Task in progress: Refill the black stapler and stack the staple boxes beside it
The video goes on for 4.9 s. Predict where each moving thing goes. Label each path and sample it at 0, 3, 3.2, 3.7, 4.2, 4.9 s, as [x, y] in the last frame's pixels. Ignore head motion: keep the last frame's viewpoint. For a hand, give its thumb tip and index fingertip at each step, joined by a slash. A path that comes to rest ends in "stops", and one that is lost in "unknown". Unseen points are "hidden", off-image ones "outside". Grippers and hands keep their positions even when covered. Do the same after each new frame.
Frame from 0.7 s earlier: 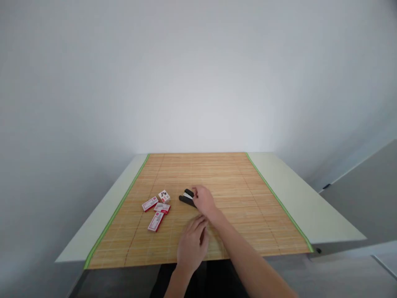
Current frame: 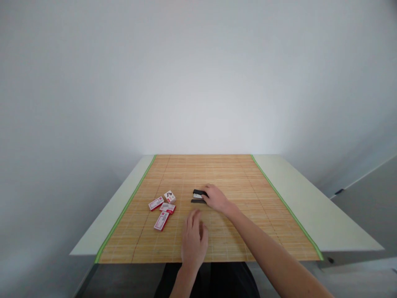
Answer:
red and white staple box with sliding tray: [168, 208] [204, 223] [211, 227] [216, 224] [218, 226] [207, 227]
left hand: [203, 225]/[204, 212] [189, 229]/[198, 211] [202, 236]/[200, 217] [215, 232]/[214, 221] [206, 233]/[206, 223] [206, 234]/[205, 225]

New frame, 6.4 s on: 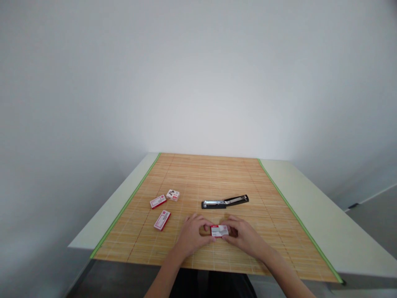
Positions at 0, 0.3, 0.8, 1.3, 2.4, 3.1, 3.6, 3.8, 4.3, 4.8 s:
black stapler: [225, 203] [225, 203] [224, 205] [228, 211] [223, 214] [221, 212] [219, 211] [230, 217] stops
red and white staple box with sliding tray: [220, 231] [221, 230] [220, 229] [220, 229] [220, 229] [220, 229] [220, 229] [220, 229] [220, 230] [207, 222]
left hand: [217, 241]/[215, 228] [209, 221]/[207, 212] [209, 214]/[209, 205] [211, 221]/[211, 211] [211, 221]/[211, 210] [211, 221]/[211, 210] [211, 219]/[211, 208] [210, 214]/[210, 204] [218, 234]/[223, 219] [209, 233]/[209, 213]
right hand: [225, 237]/[221, 232] [225, 236]/[223, 228] [219, 230]/[216, 225] [214, 213]/[213, 212] [224, 217]/[221, 211] [227, 207]/[227, 202] [217, 212]/[214, 209] [225, 207]/[224, 206] [232, 207]/[229, 205] [233, 208]/[231, 204]

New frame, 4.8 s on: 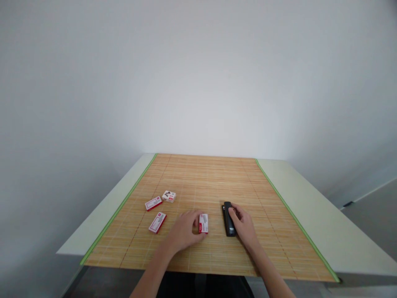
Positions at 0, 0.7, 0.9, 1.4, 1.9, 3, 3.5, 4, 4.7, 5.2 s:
red and white staple box with sliding tray: [203, 223] [213, 225] [214, 224] [214, 225] [214, 225] hidden hidden hidden hidden hidden
red staple box with white label: [158, 222] [158, 222] [158, 222] [158, 222] [175, 222] [215, 225] [215, 225] [215, 225] hidden hidden
red staple box with white label: [153, 203] [153, 203] [153, 203] [153, 203] [153, 203] [153, 203] [161, 211] [207, 216] [215, 222] [214, 223]
left hand: [206, 235]/[206, 215] [218, 240]/[216, 218] [218, 239]/[217, 217] [194, 230]/[191, 204] [177, 231]/[178, 214] [190, 207]/[189, 195] [160, 220]/[167, 202] [206, 229]/[207, 207] [220, 240]/[218, 213] [170, 192]/[168, 191]

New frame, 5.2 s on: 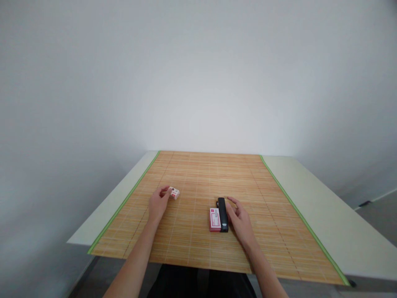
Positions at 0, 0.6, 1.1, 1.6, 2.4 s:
black stapler: [223, 214] [223, 214] [223, 215] [223, 215] [269, 214]
red staple box with white label: [215, 219] [215, 219] [215, 219] [216, 219] [262, 218]
small white staple box: [174, 193] [214, 202] [214, 203] [214, 203] [255, 202]
left hand: [172, 188]/[170, 186] [212, 195]/[211, 191] [208, 205]/[210, 199] [211, 213]/[210, 204] [262, 218]/[253, 201]
right hand: [229, 205]/[228, 197] [228, 205]/[227, 199] [217, 233]/[224, 210] [218, 232]/[225, 210] [268, 231]/[266, 213]

